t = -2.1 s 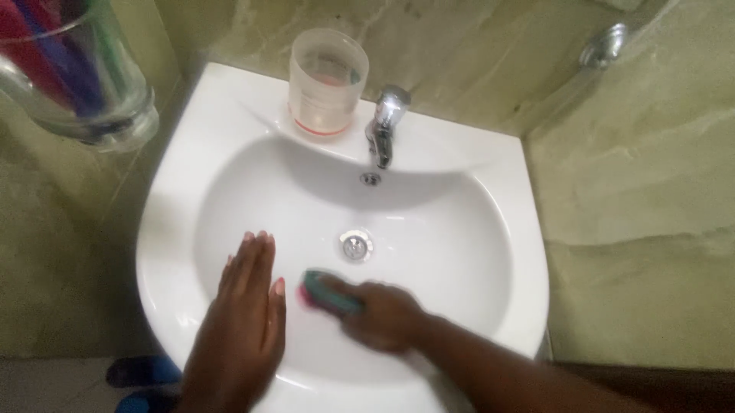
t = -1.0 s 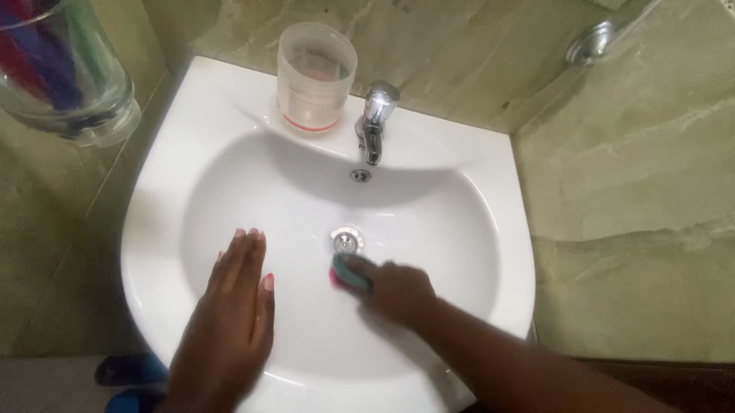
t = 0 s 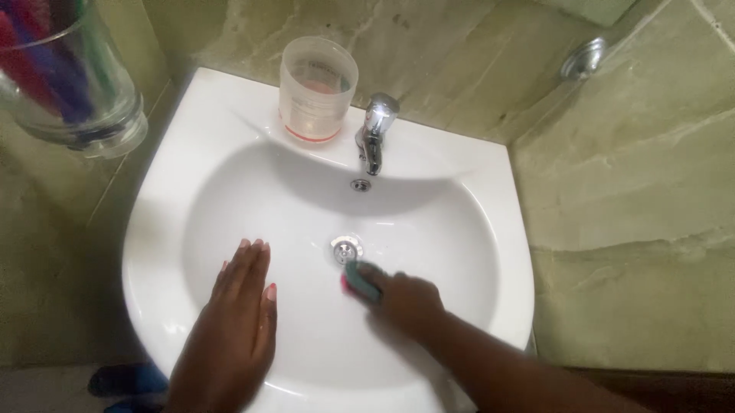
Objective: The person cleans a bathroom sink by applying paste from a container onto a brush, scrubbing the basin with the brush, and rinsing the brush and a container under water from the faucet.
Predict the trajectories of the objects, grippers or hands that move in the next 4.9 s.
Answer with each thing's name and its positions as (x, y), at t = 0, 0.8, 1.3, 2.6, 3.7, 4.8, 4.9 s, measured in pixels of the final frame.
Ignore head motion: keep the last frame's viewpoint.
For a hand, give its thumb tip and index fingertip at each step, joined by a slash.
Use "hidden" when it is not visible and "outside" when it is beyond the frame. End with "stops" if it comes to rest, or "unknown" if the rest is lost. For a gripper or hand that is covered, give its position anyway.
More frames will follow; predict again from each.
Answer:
teal scrub brush with red and green bristles: (370, 290) (298, 336) (306, 331) (342, 308) (320, 318) (302, 324) (329, 332)
left hand: (271, 290)/(260, 248) (274, 289)/(265, 249) (274, 286)/(266, 249) (270, 289)/(264, 251) (273, 290)/(266, 251) (276, 291)/(275, 259) (275, 291)/(275, 259)
right hand: (366, 316)/(354, 277) (293, 348)/(291, 314) (308, 348)/(291, 300) (356, 328)/(338, 288) (347, 339)/(335, 306) (326, 342)/(301, 302) (346, 351)/(329, 313)

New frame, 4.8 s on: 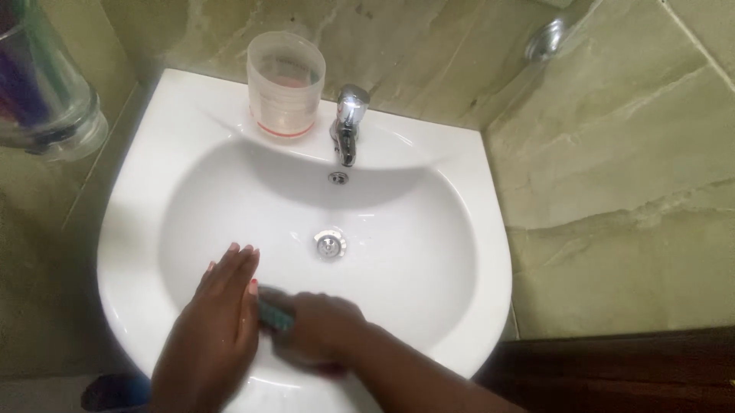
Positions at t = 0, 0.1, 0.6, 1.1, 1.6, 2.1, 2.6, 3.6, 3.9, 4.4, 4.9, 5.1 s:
teal scrub brush with red and green bristles: (281, 321) (309, 328) (328, 275) (332, 289) (318, 290) (308, 277) (323, 269) (313, 301) (363, 250) (374, 265) (345, 294) (363, 251)
right hand: (306, 337)/(280, 300) (326, 344)/(310, 309) (335, 291)/(325, 252) (338, 302)/(326, 256) (330, 300)/(319, 260) (318, 296)/(311, 257) (338, 285)/(333, 256) (327, 310)/(314, 269) (352, 267)/(356, 234) (374, 287)/(366, 248) (345, 315)/(329, 272) (348, 245)/(362, 227)

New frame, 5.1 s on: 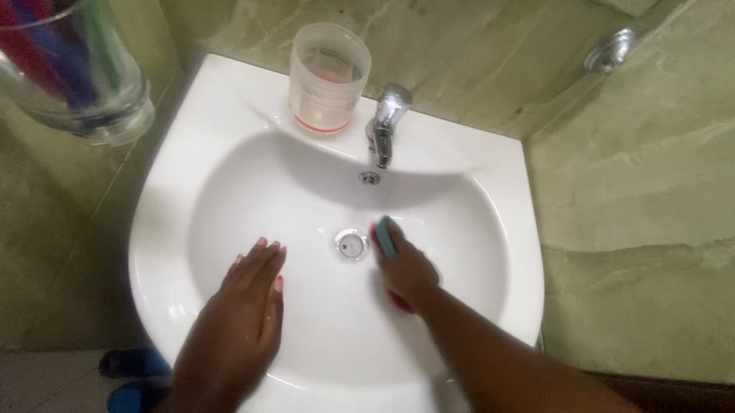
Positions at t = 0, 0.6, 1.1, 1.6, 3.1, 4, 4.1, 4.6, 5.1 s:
teal scrub brush with red and green bristles: (389, 254) (361, 259) (280, 285) (290, 314) (351, 316) (412, 321) (361, 324) (400, 322) (400, 310)
left hand: (278, 287)/(279, 252) (276, 283)/(275, 245) (265, 281)/(243, 232) (262, 277)/(241, 230) (269, 282)/(277, 264) (270, 284)/(276, 282) (272, 283)/(277, 282) (274, 281)/(277, 282) (266, 281)/(274, 279)
right hand: (375, 247)/(389, 229) (354, 276)/(343, 232) (271, 297)/(266, 265) (275, 323)/(266, 305) (347, 343)/(319, 298) (417, 348)/(382, 306) (371, 353)/(341, 302) (411, 353)/(390, 317) (407, 338)/(398, 319)

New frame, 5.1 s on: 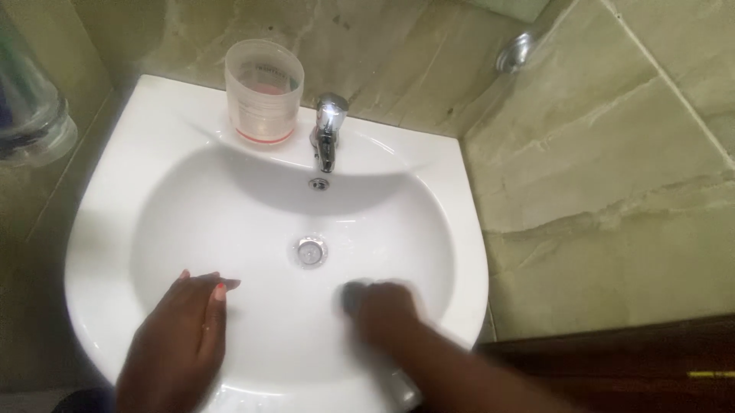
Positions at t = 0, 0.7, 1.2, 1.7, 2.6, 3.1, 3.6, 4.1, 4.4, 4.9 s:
teal scrub brush with red and green bristles: (359, 305) (291, 343) (273, 309) (329, 269) (308, 285) (273, 263) (290, 248) (292, 239) (291, 241) (248, 246)
left hand: (219, 290)/(230, 289) (224, 295)/(234, 294) (223, 290)/(235, 288) (225, 287)/(233, 288) (283, 298)/(257, 280) (309, 275)/(278, 261) (307, 263)/(279, 249) (309, 262)/(282, 250) (303, 264)/(280, 249) (264, 275)/(240, 256)
right hand: (368, 330)/(359, 314) (314, 357)/(287, 315) (298, 330)/(283, 293) (339, 289)/(336, 263) (311, 273)/(308, 270) (350, 139)/(383, 125) (334, 122)/(332, 103) (323, 125)/(334, 109) (316, 121)/(334, 112) (317, 187)/(302, 188)

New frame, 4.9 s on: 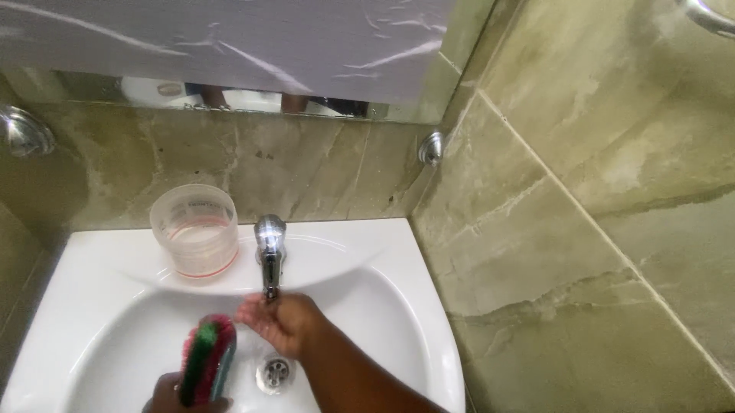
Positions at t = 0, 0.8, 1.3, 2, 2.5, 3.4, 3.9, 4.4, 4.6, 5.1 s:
teal scrub brush with red and green bristles: (206, 371) (246, 372) (272, 381) (255, 354) (226, 372) (266, 365) (294, 351) (280, 333) (284, 336) (288, 355)
left hand: (226, 402)/(199, 382) (273, 377)/(265, 363) (288, 346)/(280, 334) (237, 356)/(213, 328) (219, 394)/(198, 349) (231, 343)/(240, 348) (265, 313)/(277, 327) (281, 315)/(278, 319) (276, 319)/(277, 322) (247, 325)/(272, 319)
right hand: (266, 301)/(252, 305) (282, 309)/(266, 304) (291, 304)/(272, 303) (292, 316)/(273, 307) (261, 302)/(251, 304) (248, 305)/(235, 313) (289, 343)/(302, 305) (297, 370)/(311, 331) (306, 364)/(319, 328) (284, 351)/(285, 334)

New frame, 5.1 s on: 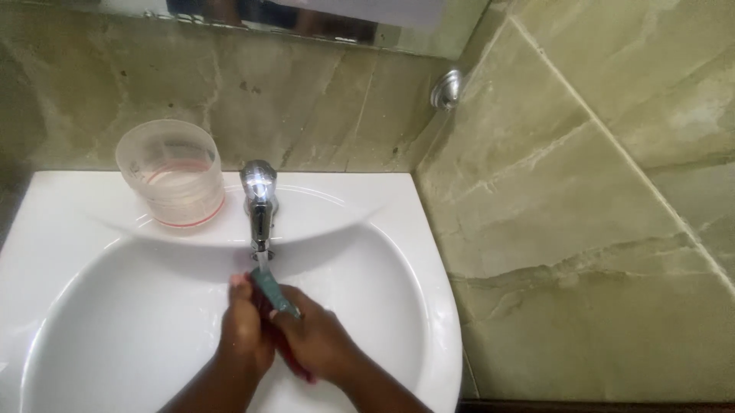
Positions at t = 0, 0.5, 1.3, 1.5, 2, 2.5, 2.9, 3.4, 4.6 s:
teal scrub brush with red and green bristles: (279, 312) (295, 304) (329, 201) (320, 193) (344, 185) stops
clear plastic container with orange ring: (173, 176) (173, 176) (173, 176) (173, 176) (173, 176) (173, 176) (173, 176) (174, 172) (285, 301)
left hand: (236, 278)/(263, 273) (237, 278)/(270, 277) (252, 286)/(272, 283) (254, 286)/(272, 280) (256, 283)/(273, 280) (226, 285)/(247, 277) (198, 217)/(200, 235) (211, 183)/(194, 209) (265, 293)/(264, 291)
right hand: (275, 308)/(276, 290) (293, 315)/(294, 289) (350, 187)/(335, 201) (351, 176)/(340, 187) (346, 191)/(347, 182) (294, 250)/(282, 249) (272, 253)/(255, 254) (273, 268)/(259, 265) (307, 255)/(309, 246)

